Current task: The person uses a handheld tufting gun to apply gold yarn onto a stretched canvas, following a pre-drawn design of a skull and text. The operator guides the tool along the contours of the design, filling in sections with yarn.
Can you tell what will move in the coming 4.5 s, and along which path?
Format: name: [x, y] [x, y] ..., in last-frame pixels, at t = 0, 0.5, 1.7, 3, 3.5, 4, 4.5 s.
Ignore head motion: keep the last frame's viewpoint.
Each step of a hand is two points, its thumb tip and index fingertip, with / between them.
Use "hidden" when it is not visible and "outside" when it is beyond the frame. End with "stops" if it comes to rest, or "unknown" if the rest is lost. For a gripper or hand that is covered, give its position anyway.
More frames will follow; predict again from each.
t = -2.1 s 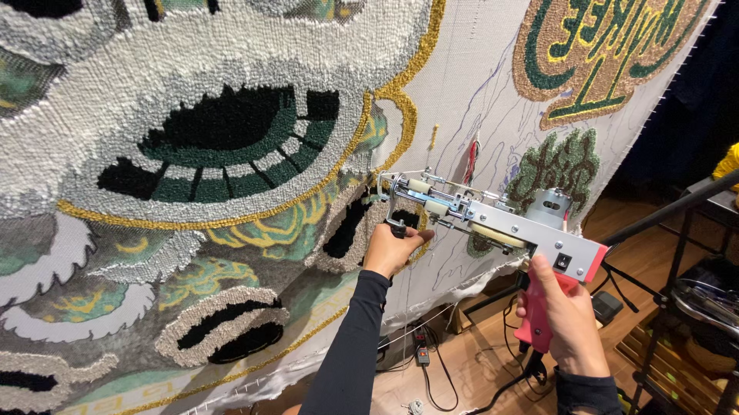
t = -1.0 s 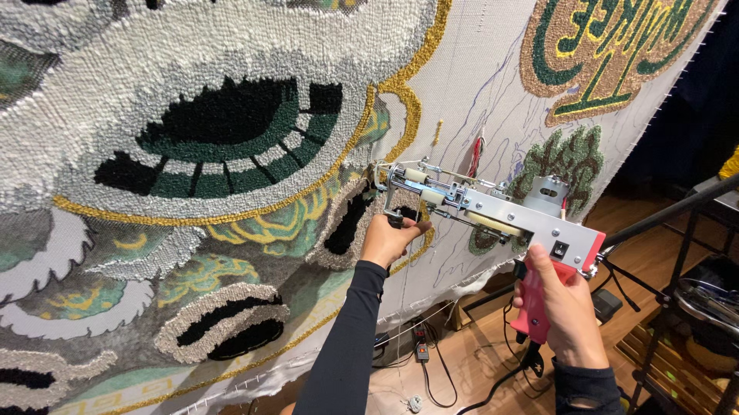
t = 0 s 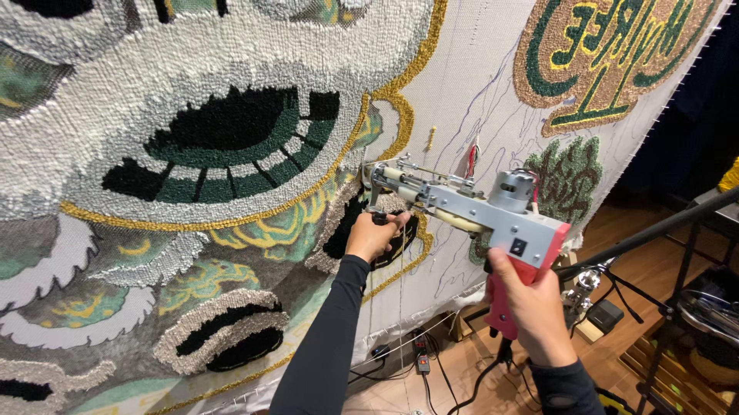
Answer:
silver tufting gun with pink handle: [479, 217] [458, 221] [468, 205] [537, 235] [528, 233] [519, 228] [496, 221]
left hand: [408, 215]/[395, 229] [385, 207]/[373, 226] [387, 186]/[371, 205] [438, 233]/[440, 238] [431, 238]/[428, 246] [425, 230]/[429, 238] [416, 222]/[418, 224]
right hand: [496, 254]/[493, 264] [454, 268]/[459, 275] [462, 249]/[462, 258] [560, 283]/[536, 285] [550, 279]/[529, 281] [537, 271]/[512, 277] [510, 264]/[493, 270]

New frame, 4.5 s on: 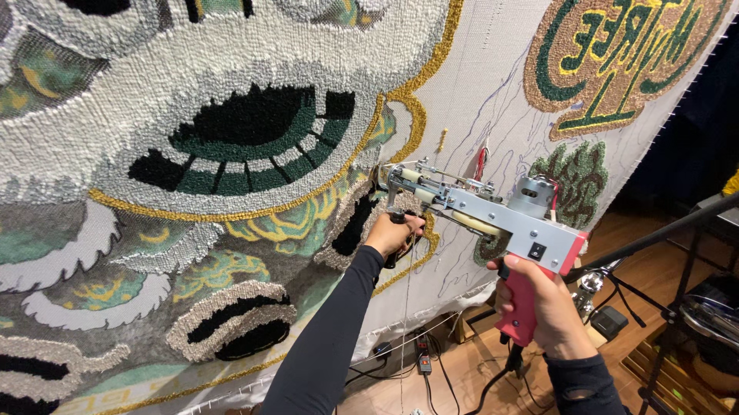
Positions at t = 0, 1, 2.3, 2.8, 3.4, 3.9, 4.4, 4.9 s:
silver tufting gun with pink handle: [498, 220] [470, 209] [480, 193] [538, 201] [544, 227] [528, 223] [494, 212] [475, 212]
left hand: [420, 221]/[421, 223] [404, 202]/[404, 207] [409, 184]/[406, 190] [442, 200]/[443, 206] [445, 225]/[450, 231] [436, 231]/[437, 238] [424, 213]/[422, 215] [410, 205]/[408, 206]
right hand: [510, 259]/[494, 265] [472, 246]/[468, 260] [481, 232]/[474, 242] [561, 245]/[542, 256] [570, 273]/[547, 279] [552, 267]/[535, 266] [508, 250]/[504, 255] [480, 246]/[474, 258]

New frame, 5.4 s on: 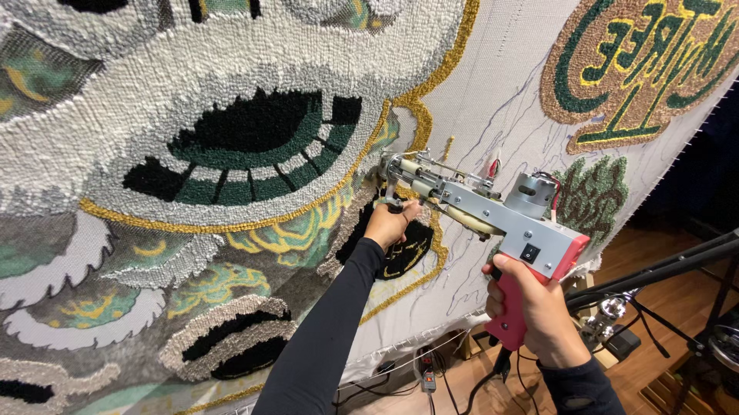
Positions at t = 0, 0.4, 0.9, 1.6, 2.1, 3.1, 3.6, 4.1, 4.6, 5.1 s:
silver tufting gun with pink handle: [493, 219] [492, 215] [503, 204] [577, 227] [562, 242] [509, 219] [507, 219] [510, 212] [519, 200] [522, 203]
left hand: [418, 205]/[414, 213] [416, 202]/[411, 209] [423, 191]/[421, 194] [465, 217]/[465, 218] [459, 239]/[461, 241] [432, 218]/[433, 219] [431, 218]/[426, 221] [430, 203]/[428, 207] [433, 189]/[430, 196] [435, 194]/[433, 190]
right hand: [499, 259]/[494, 267] [499, 255]/[493, 270] [510, 246]/[502, 258] [609, 277]/[589, 280] [592, 293]/[561, 296] [530, 261]/[516, 265] [522, 260]/[508, 270] [525, 254]/[517, 268] [534, 242]/[523, 256] [538, 247]/[517, 251]

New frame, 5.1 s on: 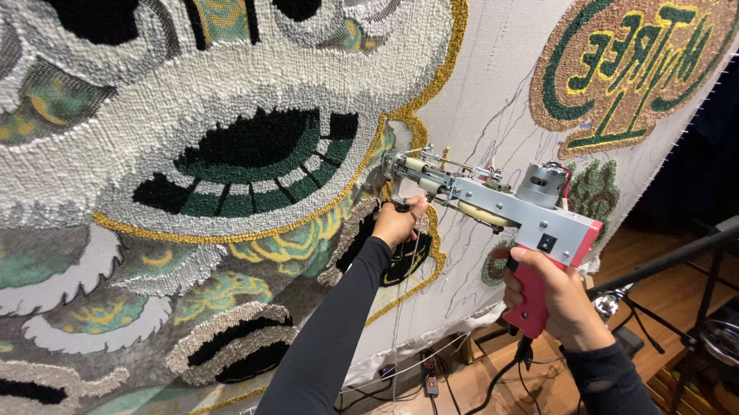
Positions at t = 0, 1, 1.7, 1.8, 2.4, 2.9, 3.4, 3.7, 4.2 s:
silver tufting gun with pink handle: [506, 211] [563, 252] [537, 244] [535, 244] [534, 245] [536, 246] [531, 242] [514, 237] [493, 231]
left hand: [425, 204]/[424, 199] [458, 249]/[461, 252] [441, 254]/[440, 257] [441, 251]/[441, 256] [442, 248]/[439, 253] [442, 250]/[439, 257] [440, 246]/[437, 252] [427, 239]/[431, 242] [420, 231]/[420, 234]
right hand: [518, 252]/[499, 256] [593, 303]/[580, 312] [563, 293]/[532, 297] [561, 291]/[530, 295] [560, 292]/[533, 296] [562, 292]/[535, 297] [555, 286]/[526, 292] [533, 282]/[519, 276] [506, 277]/[494, 285]

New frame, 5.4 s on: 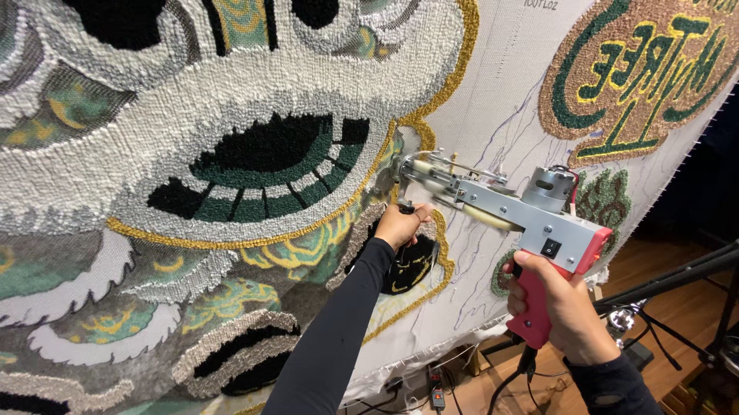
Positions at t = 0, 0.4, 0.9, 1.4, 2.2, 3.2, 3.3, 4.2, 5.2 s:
silver tufting gun with pink handle: [510, 214] [539, 228] [590, 255] [555, 253] [522, 239] [502, 240] [501, 239] [508, 226] [543, 233]
left hand: [428, 207]/[427, 210] [454, 223]/[449, 214] [483, 247]/[479, 246] [457, 258]/[456, 262] [440, 238]/[442, 239] [430, 231]/[429, 233] [430, 230]/[428, 235] [430, 214]/[427, 220] [451, 218]/[453, 218]
right hand: [521, 256]/[513, 271] [557, 272]/[549, 275] [625, 309]/[596, 308] [587, 302]/[562, 306] [542, 279]/[527, 283] [514, 279]/[505, 291] [513, 279]/[505, 292] [519, 266]/[516, 269] [563, 280]/[533, 279]

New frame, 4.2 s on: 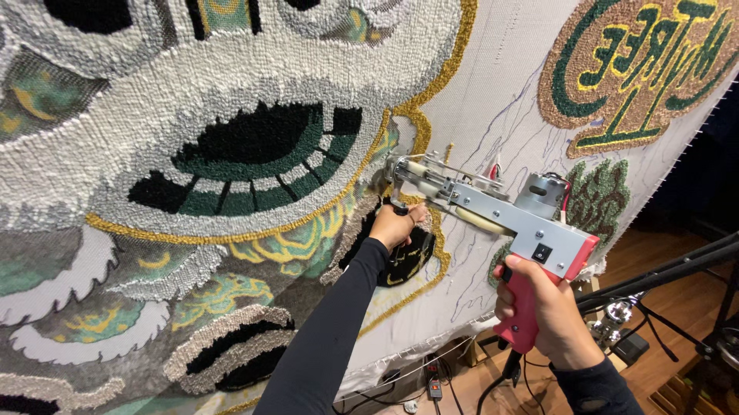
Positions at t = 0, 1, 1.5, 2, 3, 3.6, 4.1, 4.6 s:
silver tufting gun with pink handle: [502, 219] [539, 226] [580, 253] [558, 257] [531, 243] [494, 232] [493, 223] [499, 218]
left hand: [424, 207]/[421, 213] [445, 211]/[447, 211] [465, 238]/[461, 242] [453, 255]/[456, 258] [440, 247]/[440, 250] [422, 224]/[419, 229] [419, 212]/[414, 220] [422, 207]/[420, 219]
right hand: [512, 260]/[510, 263] [558, 274]/[528, 274] [607, 312]/[578, 312] [587, 312]/[553, 310] [556, 292]/[533, 293] [502, 275]/[495, 288] [502, 267]/[496, 274] [506, 264]/[501, 272]

